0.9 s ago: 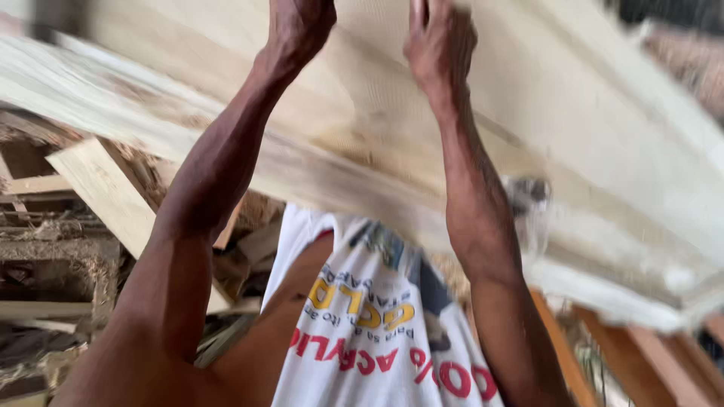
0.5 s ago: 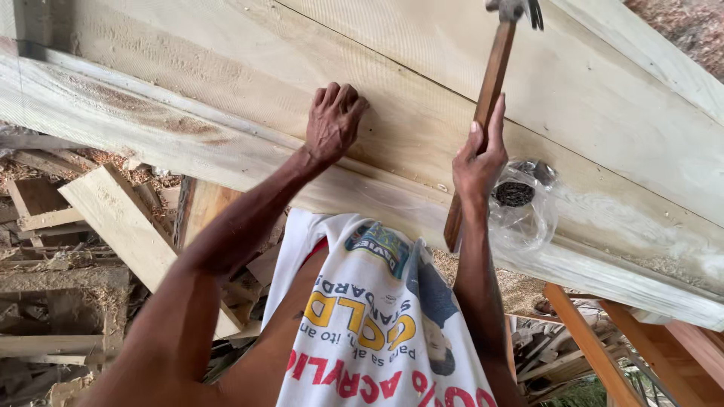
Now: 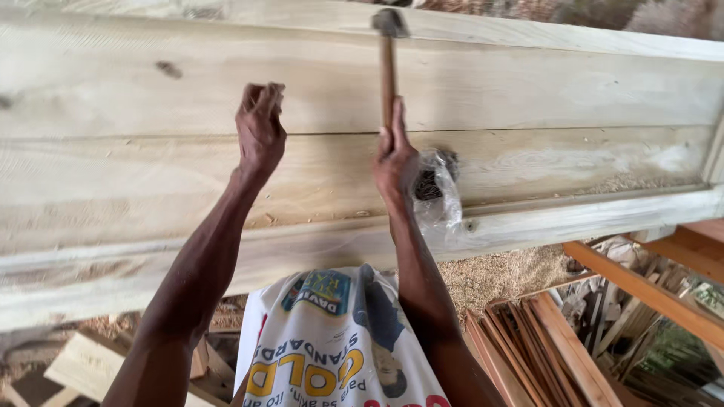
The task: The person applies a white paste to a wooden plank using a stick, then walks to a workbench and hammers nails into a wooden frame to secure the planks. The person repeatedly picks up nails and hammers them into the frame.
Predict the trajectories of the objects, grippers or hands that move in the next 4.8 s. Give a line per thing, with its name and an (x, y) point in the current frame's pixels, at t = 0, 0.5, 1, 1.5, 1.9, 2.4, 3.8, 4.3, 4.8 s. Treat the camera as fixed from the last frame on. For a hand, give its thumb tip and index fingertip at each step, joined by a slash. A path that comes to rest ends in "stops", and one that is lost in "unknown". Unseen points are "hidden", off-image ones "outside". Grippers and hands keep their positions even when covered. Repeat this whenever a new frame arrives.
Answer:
claw hammer with wooden handle: (389, 96) (406, 112) (407, 78) (397, 129) (409, 100) (437, 79) (314, 55) (312, 68) (332, 50)
left hand: (273, 96)/(282, 90) (369, 21)/(369, 19) (364, 25)/outside (257, 152)/(253, 141) (245, 208)/(246, 203) (234, 169)/(232, 171) (271, 12)/outside (241, 2)/outside unknown
right hand: (387, 128)/(404, 102) (399, 139)/(421, 108) (408, 117)/(422, 87) (410, 124)/(425, 98) (410, 117)/(425, 88) (407, 122)/(432, 93) (327, 99)/(333, 56) (335, 114)/(342, 74) (333, 97)/(344, 60)

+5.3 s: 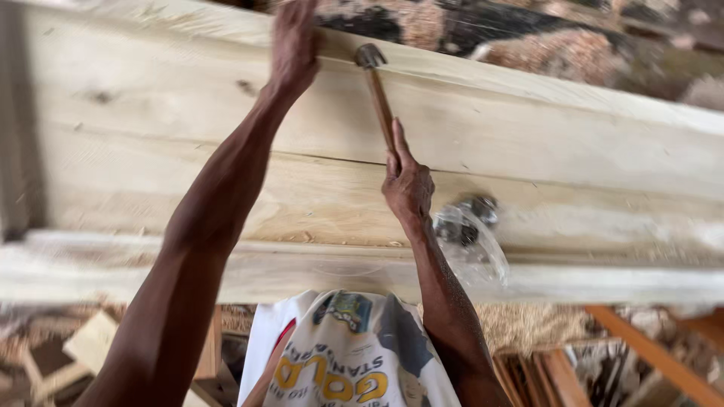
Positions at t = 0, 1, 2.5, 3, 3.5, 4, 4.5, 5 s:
claw hammer with wooden handle: (382, 113) (552, 282) (354, 150) (316, 137) (262, 83) (274, 64) (268, 89) (271, 86)
small metal nail: hidden hidden (340, 176) (228, 27) (230, 25) hidden hidden hidden
left hand: (305, 24)/(311, 10) (454, 233)/(457, 227) (319, 186)/(334, 171) (223, 30)/(222, 25) (230, 33)/outside (222, 26)/outside (207, 29)/outside (205, 19)/(200, 0)
right hand: (390, 158)/(406, 125) (524, 317)/(543, 306) (343, 190)/(350, 182) (314, 157)/(321, 144) (281, 120)/(280, 73) (275, 110)/(274, 64) (283, 123)/(281, 77) (290, 131)/(283, 89)

